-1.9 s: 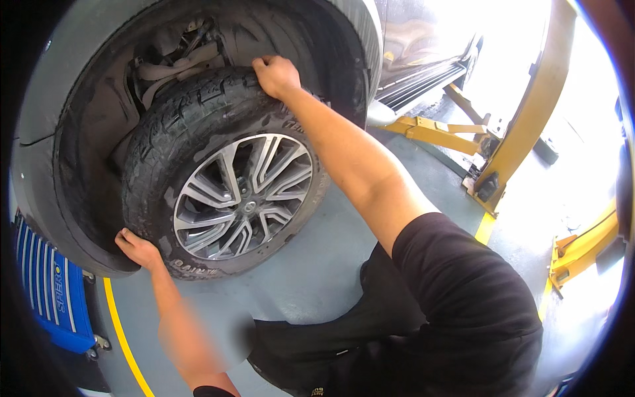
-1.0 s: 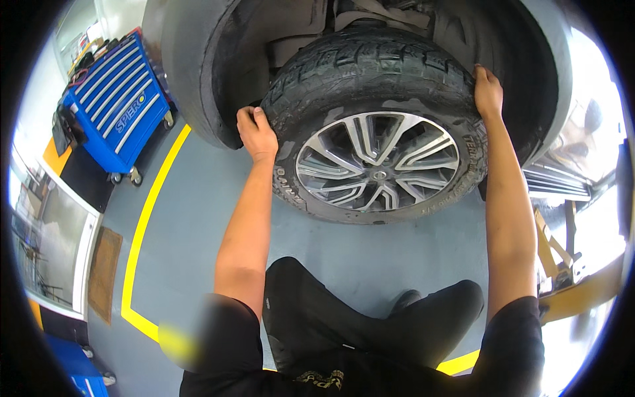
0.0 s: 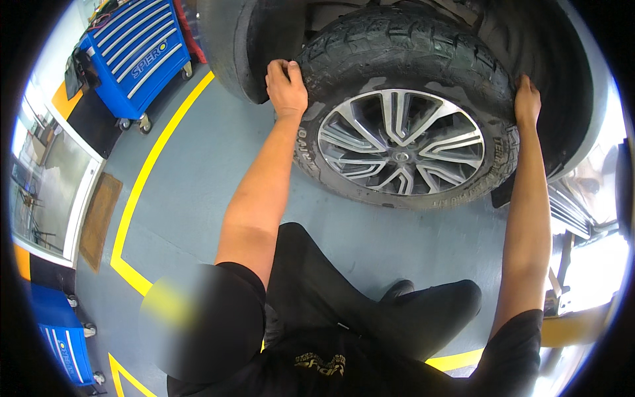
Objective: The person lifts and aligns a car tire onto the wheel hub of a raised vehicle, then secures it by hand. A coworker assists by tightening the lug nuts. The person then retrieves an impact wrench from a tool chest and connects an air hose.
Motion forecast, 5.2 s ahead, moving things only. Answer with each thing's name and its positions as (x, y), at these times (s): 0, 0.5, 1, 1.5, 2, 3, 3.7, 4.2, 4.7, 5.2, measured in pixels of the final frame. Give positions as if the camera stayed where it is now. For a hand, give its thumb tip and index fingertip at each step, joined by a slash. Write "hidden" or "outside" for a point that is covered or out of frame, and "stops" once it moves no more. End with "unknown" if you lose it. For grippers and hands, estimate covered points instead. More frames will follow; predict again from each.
black car tire with silver alloy rim: (403, 119) (403, 125) (406, 126) (398, 115) (401, 114) (409, 113) (406, 103) (409, 98) (421, 97) (418, 101)
left hand: (293, 64)/(288, 67) (286, 63)/(281, 67) (288, 61)/(284, 64) (290, 63)/(285, 67) (295, 63)/(289, 66) (294, 58)/(291, 59) (292, 58)/(289, 61) (313, 46)/(305, 44) (452, 26)/(434, 20) (445, 27)/(432, 20)
right hand: (521, 74)/(519, 78) (521, 68)/(520, 74) (525, 75)/(521, 80) (518, 72)/(514, 78) (522, 76)/(519, 79) (520, 82)/(520, 80) (526, 89)/(520, 89) (517, 74)/(517, 77) (469, 32)/(473, 34) (467, 38)/(470, 38)

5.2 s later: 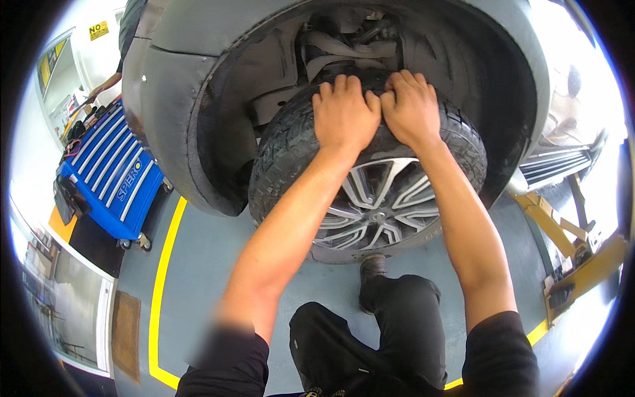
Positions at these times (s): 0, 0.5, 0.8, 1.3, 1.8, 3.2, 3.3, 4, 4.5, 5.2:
left hand: (367, 94)/(354, 93) (376, 95)/(362, 92) (293, 161)/(284, 153) (242, 186)/(246, 184) (243, 185)/(248, 184) (246, 179)/(250, 178) (242, 180)/(246, 180) (248, 180)/(251, 180) (251, 180)/(253, 180) (246, 181)/(249, 178)
right hand: (390, 94)/(393, 90) (402, 99)/(406, 91) (484, 140)/(489, 132) (490, 154)/(489, 149) (490, 152)/(486, 148) (491, 150)/(490, 141) stops

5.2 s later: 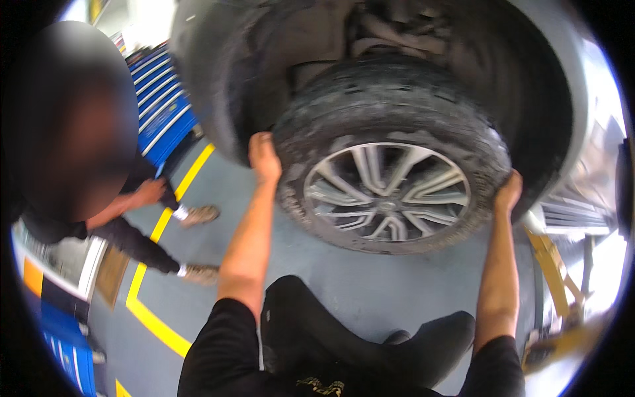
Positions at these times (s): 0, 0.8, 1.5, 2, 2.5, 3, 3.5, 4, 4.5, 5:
left hand: (266, 137)/(269, 135) (261, 136)/(265, 136) (264, 136)/(266, 138) (254, 133)/(260, 134) (252, 132)/(258, 133) (254, 130)/(260, 132) (252, 130)/(258, 130) (252, 129)/(258, 129) (254, 128)/(260, 128) (261, 127)/(264, 128)
right hand: (510, 177)/(510, 169) (455, 58)/(454, 55) (508, 200)/(503, 198) (504, 202)/(501, 197) (501, 200)/(498, 196) (506, 200)/(502, 196) stops

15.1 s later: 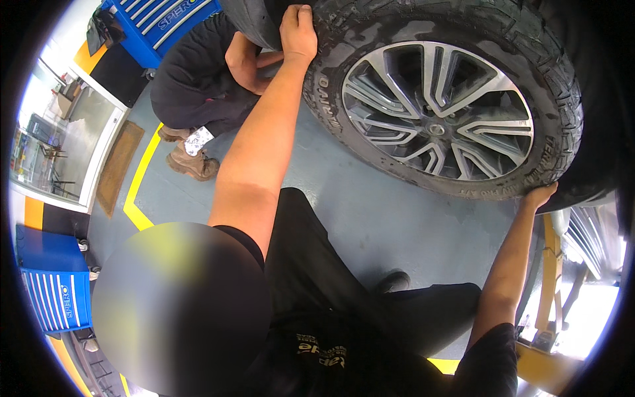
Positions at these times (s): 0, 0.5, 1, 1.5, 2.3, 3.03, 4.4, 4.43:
black car tire with silver alloy rim: (440, 95) (442, 94) (440, 90) (440, 90) (431, 85) (436, 85) stops
left hand: (303, 7)/(307, 9) (303, 6)/(305, 10) (329, 122)/(336, 120) (372, 197)/(368, 197) (361, 166)/(375, 167) (379, 165)/(392, 159) stops
right hand: (555, 182)/(549, 173) (555, 183)/(549, 172) (555, 200)/(548, 189) (565, 191)/(568, 192) unknown

